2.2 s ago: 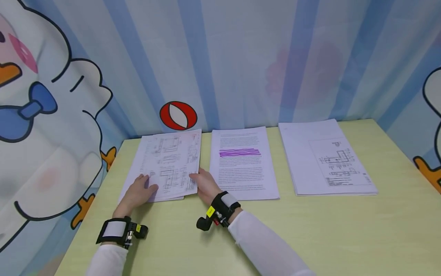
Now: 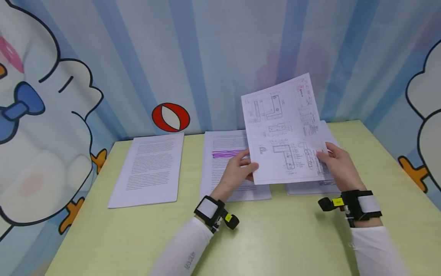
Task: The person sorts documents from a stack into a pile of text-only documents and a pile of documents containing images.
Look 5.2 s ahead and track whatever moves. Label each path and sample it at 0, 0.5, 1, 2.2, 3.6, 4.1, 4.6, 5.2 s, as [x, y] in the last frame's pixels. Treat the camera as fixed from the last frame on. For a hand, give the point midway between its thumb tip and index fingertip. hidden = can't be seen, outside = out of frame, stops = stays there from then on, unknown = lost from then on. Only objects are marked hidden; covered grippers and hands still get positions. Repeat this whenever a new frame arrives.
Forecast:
technical drawing sheet: [283, 132] [307, 145] [313, 155] stops
text-only sheet: [150, 168] [150, 168] [150, 168] [150, 168] [150, 168] [150, 168] [153, 167] [160, 166]
left hand: [253, 156] [278, 167] [285, 178] [248, 157] [148, 166] [143, 179] [142, 180] [146, 180]
right hand: [309, 145] [333, 152] [338, 157] [304, 144] [207, 157] [189, 171] [186, 170] [185, 170]

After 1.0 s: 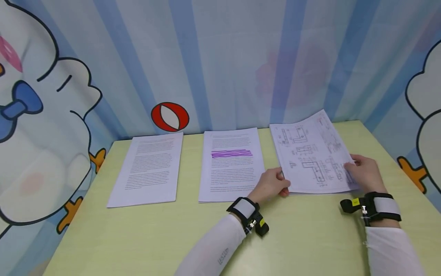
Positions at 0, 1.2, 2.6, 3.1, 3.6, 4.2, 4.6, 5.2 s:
text-only sheet: [149, 168] [149, 168] [149, 168] [149, 168] [152, 167] [159, 166] [168, 166] [171, 153]
left hand: [284, 178] [247, 157] [147, 165] [141, 178] [141, 180] [145, 180] [151, 179] [150, 168]
right hand: [337, 158] [303, 144] [206, 156] [188, 171] [185, 170] [184, 170] [185, 171] [194, 165]

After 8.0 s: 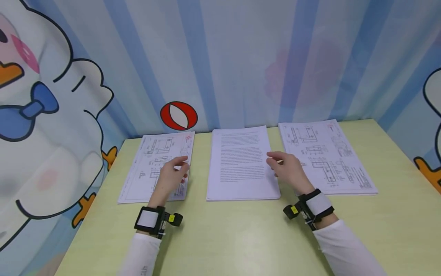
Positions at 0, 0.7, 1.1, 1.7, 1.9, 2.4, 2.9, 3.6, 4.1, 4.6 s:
technical drawing sheet with red stamp: [159, 166] [159, 166] [161, 166] [164, 166] [164, 166] [170, 166] [177, 164] [184, 156] [201, 142] [230, 136]
left hand: [191, 159] [147, 158] [148, 169] [154, 174] [154, 174] [156, 172] [162, 171] [166, 167] [179, 155] [206, 149]
right hand: [264, 155] [227, 147] [205, 158] [198, 163] [200, 164] [191, 168] [197, 167] [203, 165] [225, 154] [256, 149]

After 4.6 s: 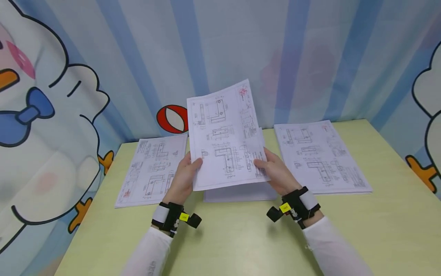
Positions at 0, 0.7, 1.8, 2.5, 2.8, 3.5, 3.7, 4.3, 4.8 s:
technical drawing sheet with red stamp: [225, 138] [270, 137] [316, 154] stops
left hand: [203, 151] [248, 154] [289, 178] [287, 183] [283, 171] [226, 154] [209, 153] [175, 160] [148, 169]
right hand: [251, 150] [298, 146] unknown

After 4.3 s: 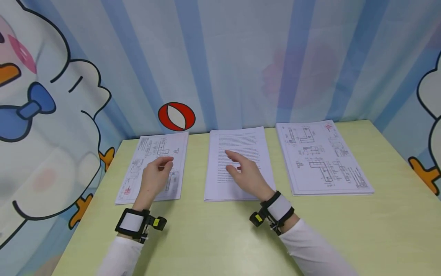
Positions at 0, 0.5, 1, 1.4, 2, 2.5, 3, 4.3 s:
technical drawing sheet with red stamp: [155, 166] [155, 166] [155, 166] [157, 166] [164, 166] [174, 165] [180, 149] [246, 129]
left hand: [176, 158] [148, 167] [143, 176] [146, 177] [150, 177] [160, 177] [156, 162] [225, 149]
right hand: [226, 157] [199, 166] [185, 173] [182, 173] [190, 168] [191, 171] [203, 160] [273, 144]

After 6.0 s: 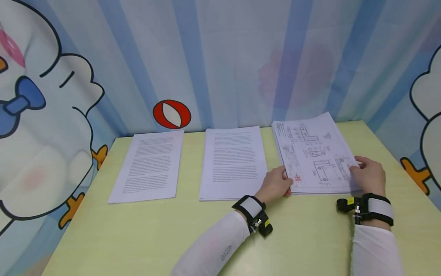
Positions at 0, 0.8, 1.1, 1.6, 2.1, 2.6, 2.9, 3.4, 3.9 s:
left hand: [286, 176] [276, 164] [258, 153] [216, 139] [179, 143] [147, 159] [139, 165] [137, 171] [141, 170]

